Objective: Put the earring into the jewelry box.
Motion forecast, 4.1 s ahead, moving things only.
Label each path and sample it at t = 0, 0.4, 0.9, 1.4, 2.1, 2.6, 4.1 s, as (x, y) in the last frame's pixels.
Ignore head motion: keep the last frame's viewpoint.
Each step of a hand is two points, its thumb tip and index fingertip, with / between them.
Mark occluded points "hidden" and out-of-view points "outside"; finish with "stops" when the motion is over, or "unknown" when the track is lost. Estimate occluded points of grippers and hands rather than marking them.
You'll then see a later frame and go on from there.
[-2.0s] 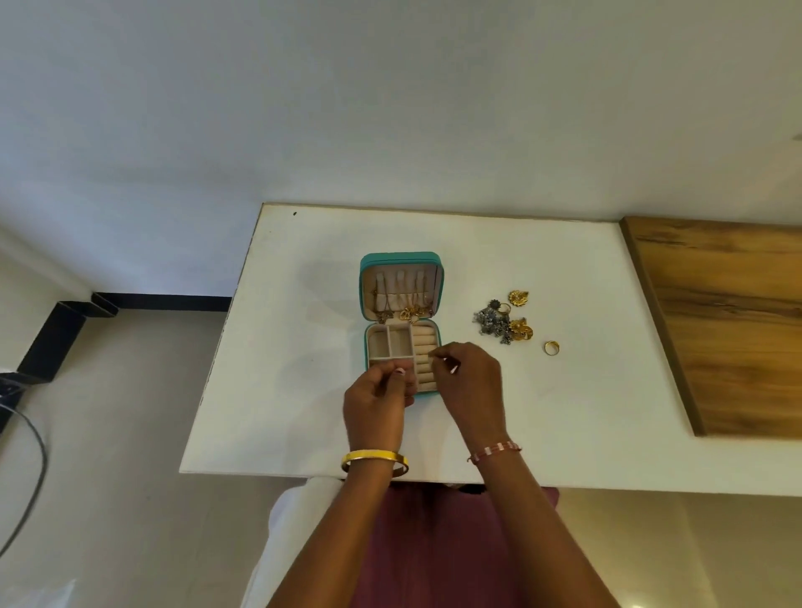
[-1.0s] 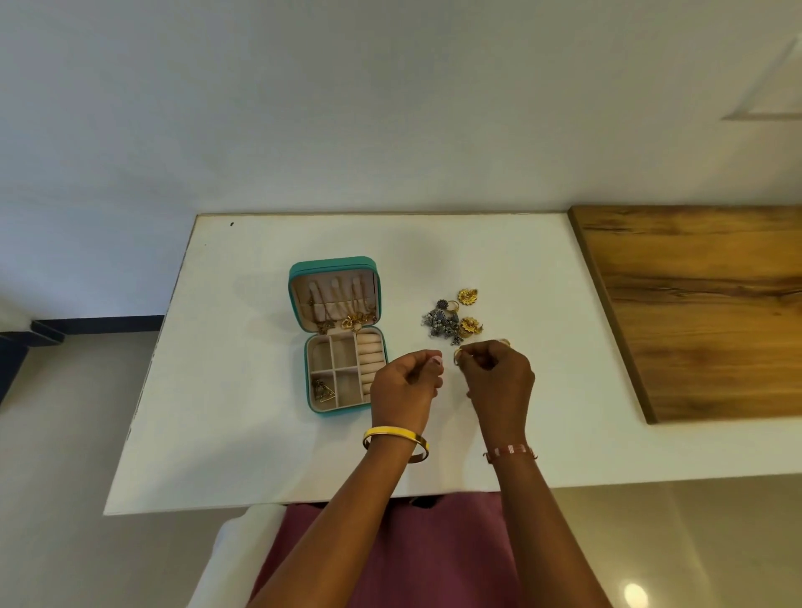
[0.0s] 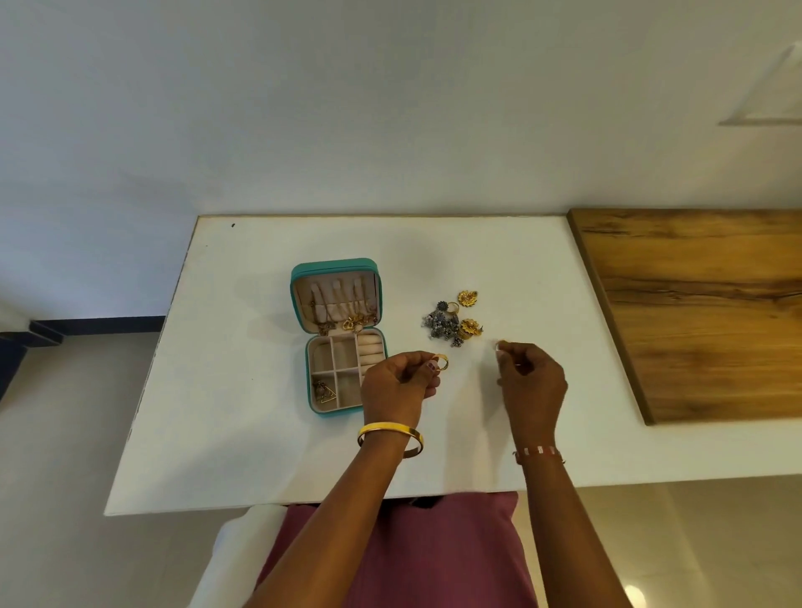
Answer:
gold ring with broad face: (441, 362) (439, 370) (419, 389) (341, 391) (322, 397) (323, 397) (371, 358)
gold band ring: (503, 346) (497, 346) (460, 372) (410, 355) (365, 342) (369, 345) hidden
left hand: (428, 363)/(431, 355) (428, 371)/(432, 363) (411, 389)/(414, 381) (338, 393)/(337, 382) (320, 400)/(317, 384) (322, 399)/(317, 382) (308, 398)/(311, 385)
right hand: (500, 352)/(497, 345) (499, 347)/(503, 338) (467, 374)/(458, 365) (415, 355)/(413, 344) (373, 340)/(373, 340) (377, 342)/(380, 347) (382, 360)/(379, 350)

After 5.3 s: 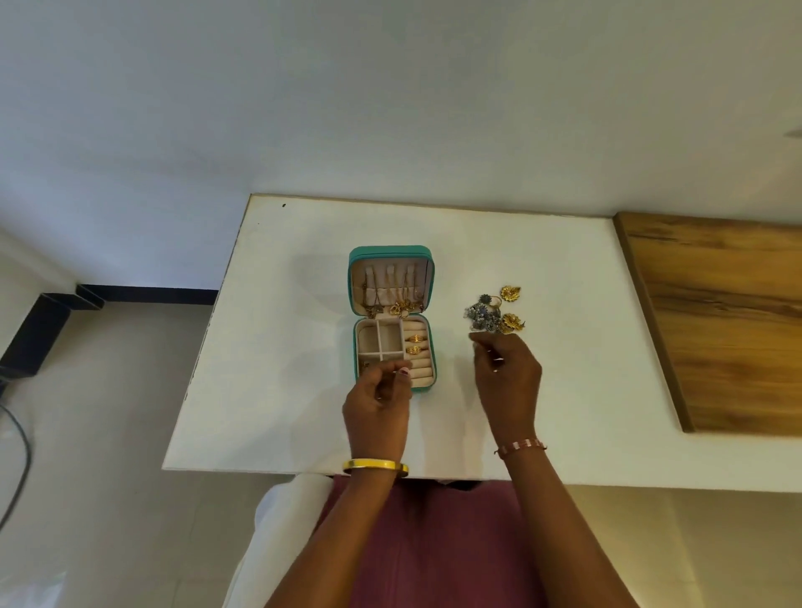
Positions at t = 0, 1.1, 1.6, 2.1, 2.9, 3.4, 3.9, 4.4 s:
silver dangling earring: hidden (496, 363) (483, 372) (478, 365) (457, 370) (459, 377) (468, 371) (465, 379)
silver dangling earring: hidden hidden hidden hidden (484, 328) (498, 351) (514, 329) (501, 354)
silver chain earring with round stud: hidden hidden hidden hidden (476, 336) (487, 371) stops
left hand: (407, 368)/(411, 361) (466, 379)/(482, 373) (478, 369)/(491, 355) (481, 361)/(476, 342) (452, 359)/(458, 348) (455, 370)/(464, 357) (465, 356)/(470, 346) (456, 357)/(466, 346)
right hand: (480, 346)/(472, 335) (496, 359)/(509, 348) (487, 361)/(490, 356) (490, 354)/(481, 346) (489, 343)/(490, 342) (503, 376)/(501, 366) (527, 328)/(524, 320) (527, 353)/(510, 342)

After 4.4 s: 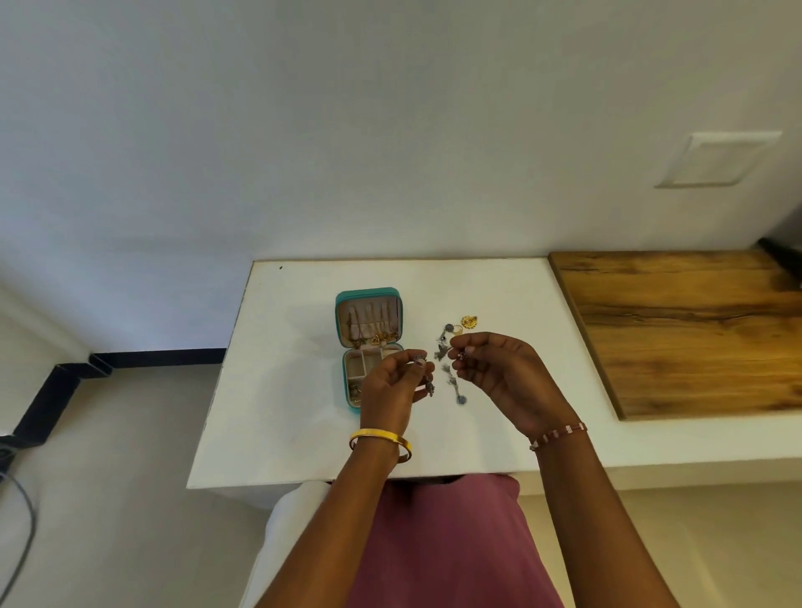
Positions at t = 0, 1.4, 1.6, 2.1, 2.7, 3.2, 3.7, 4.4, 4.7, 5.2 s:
silver dangling earring: (426, 379) (412, 429) (410, 434) hidden hidden hidden (367, 397) (377, 385) (377, 388) (377, 392)
silver dangling earring: (446, 353) (422, 410) (424, 411) (432, 419) (385, 374) (374, 383) hidden hidden hidden (377, 390)
left hand: (418, 363)/(424, 354) (416, 399)/(430, 396) (418, 403)/(435, 399) (388, 395)/(399, 389) (334, 389)/(336, 378) (347, 390)/(344, 380) (371, 394)/(362, 377) (339, 402)/(345, 392) (361, 397)/(369, 388) (423, 405)/(433, 394)
right hand: (466, 352)/(451, 343) (457, 425)/(451, 430) (451, 390)/(447, 390) (423, 385)/(414, 382) (389, 363)/(386, 358) (376, 372)/(374, 365) (371, 389)/(368, 378) (378, 373)/(379, 372) (406, 368)/(402, 365) (464, 397)/(466, 392)

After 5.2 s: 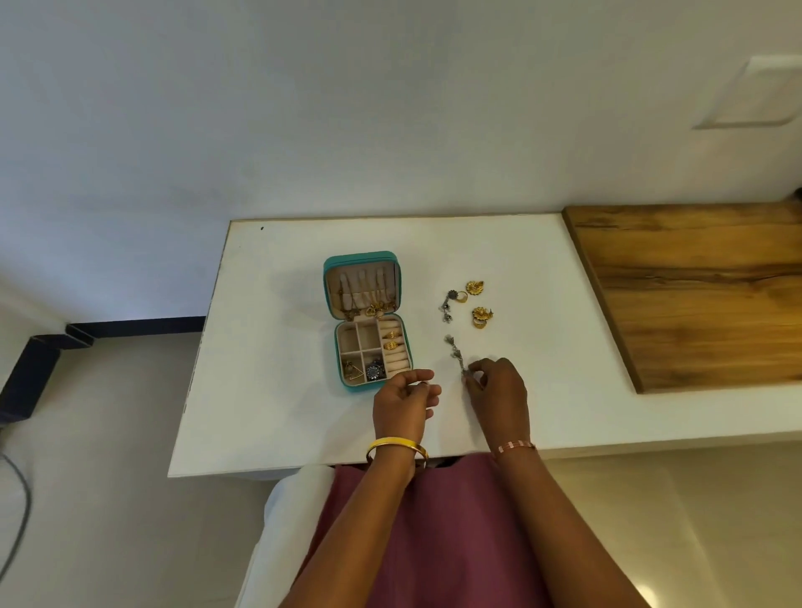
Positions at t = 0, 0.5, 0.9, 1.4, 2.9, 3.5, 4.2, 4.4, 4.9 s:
silver chain earring with round stud: (457, 355) (457, 356) (439, 343) (412, 358) (396, 369) (320, 365) (348, 352) (351, 345) (348, 331)
silver chain earring with round stud: (447, 306) (447, 306) (447, 306) (447, 304) (432, 337) (351, 327) (346, 337) stops
left hand: (425, 384)/(436, 373) (438, 352)/(448, 335) (437, 336)/(438, 318) (411, 341)/(408, 328) (393, 352)/(391, 341) (312, 348)/(312, 340) (341, 351)/(337, 340) (340, 344)/(337, 333) (315, 366)/(321, 351)
right hand: (469, 372)/(471, 366) (464, 345)/(463, 346) (440, 329)/(439, 344) (444, 313)/(452, 310) (436, 329)/(434, 321) (350, 318)/(349, 313) (346, 343)/(343, 335) (349, 332)/(349, 326) (352, 316)/(350, 313)

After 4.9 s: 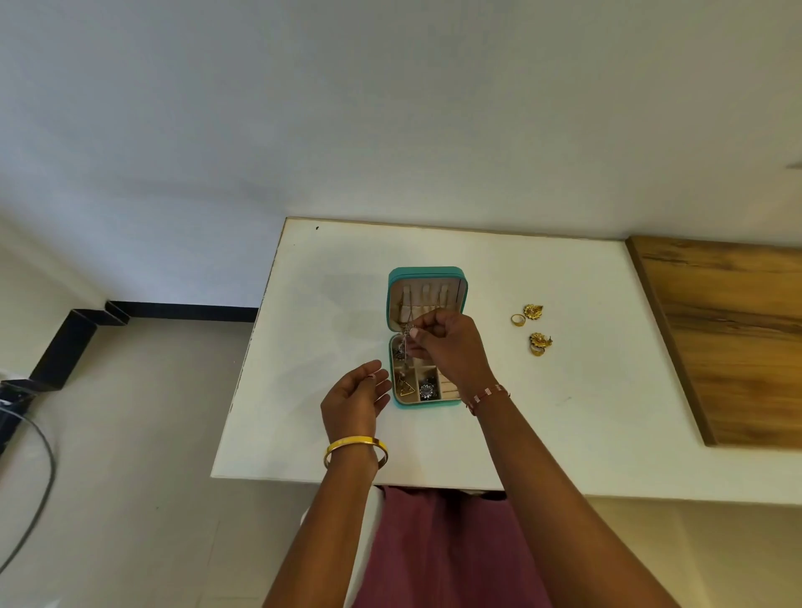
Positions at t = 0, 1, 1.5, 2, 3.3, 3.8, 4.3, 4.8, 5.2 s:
gold ring: (536, 350) (540, 348) (542, 348) (542, 359) (494, 346) (439, 367) (413, 403) stops
thin gold ring: (518, 318) (518, 318) (518, 318) (518, 318) (517, 323) (494, 341) (450, 374) stops
gold flower earring: (539, 341) (539, 341) (539, 341) (529, 353) (522, 353) stops
left hand: (370, 380)/(378, 365) (454, 383)/(463, 370) (494, 380)/(511, 369) (499, 375)/(511, 366) (486, 346)/(484, 338) (430, 370)/(426, 359) (407, 409)/(400, 395) stops
right hand: (413, 331)/(411, 328) (519, 360)/(512, 353) (541, 355)/(538, 349) (537, 357)/(540, 361) (527, 323)/(520, 327) (497, 343)/(498, 341) (449, 372)/(450, 374) (445, 369)/(448, 370) (444, 370)/(455, 364)

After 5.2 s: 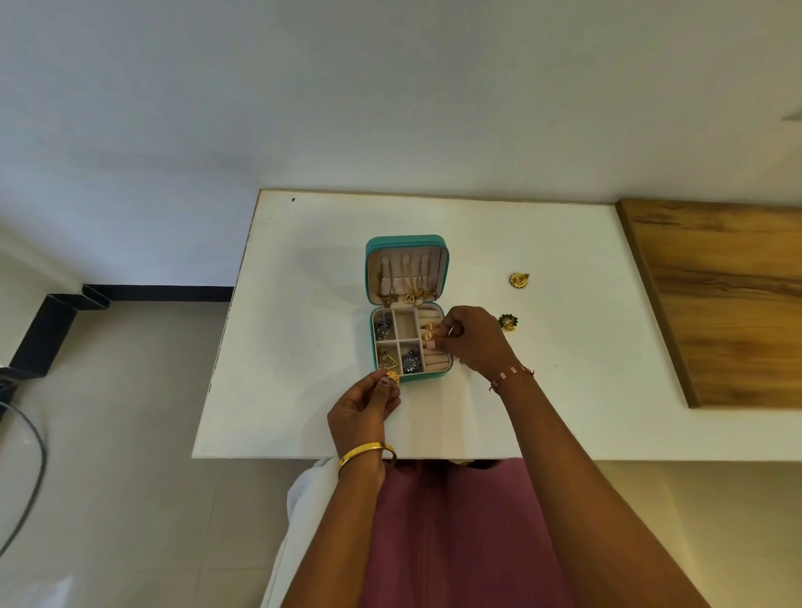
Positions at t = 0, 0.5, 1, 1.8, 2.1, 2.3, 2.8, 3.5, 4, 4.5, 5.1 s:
gold ring: (392, 376) (403, 375) (411, 373) (431, 352) stops
gold flower earring: (508, 322) (508, 322) (508, 322) (508, 322) (508, 322) (508, 322) (508, 322) (488, 317) (480, 301) (483, 299) (396, 334)
gold flower earring: (519, 280) (519, 280) (519, 280) (519, 280) (519, 280) (519, 280) (519, 280) (519, 280) (517, 280) (511, 292) (452, 299)
left hand: (387, 382)/(379, 368) (399, 384)/(391, 366) (403, 382)/(394, 365) (386, 382)/(385, 364) (384, 384)/(389, 369) (388, 384)/(393, 370) (474, 344)/(488, 334) (480, 316)/(480, 304) (475, 299)/(473, 296) (477, 296)/(473, 292) (392, 333)/(391, 328)
right hand: (428, 342)/(439, 336) (413, 372)/(409, 362) (417, 375)/(416, 367) (440, 384)/(439, 368) (438, 378)/(437, 370) (443, 359)/(440, 349) (514, 320)/(524, 309) (493, 319)/(493, 310) (522, 294)/(519, 269) (522, 291)/(514, 290) (455, 304)/(453, 296)

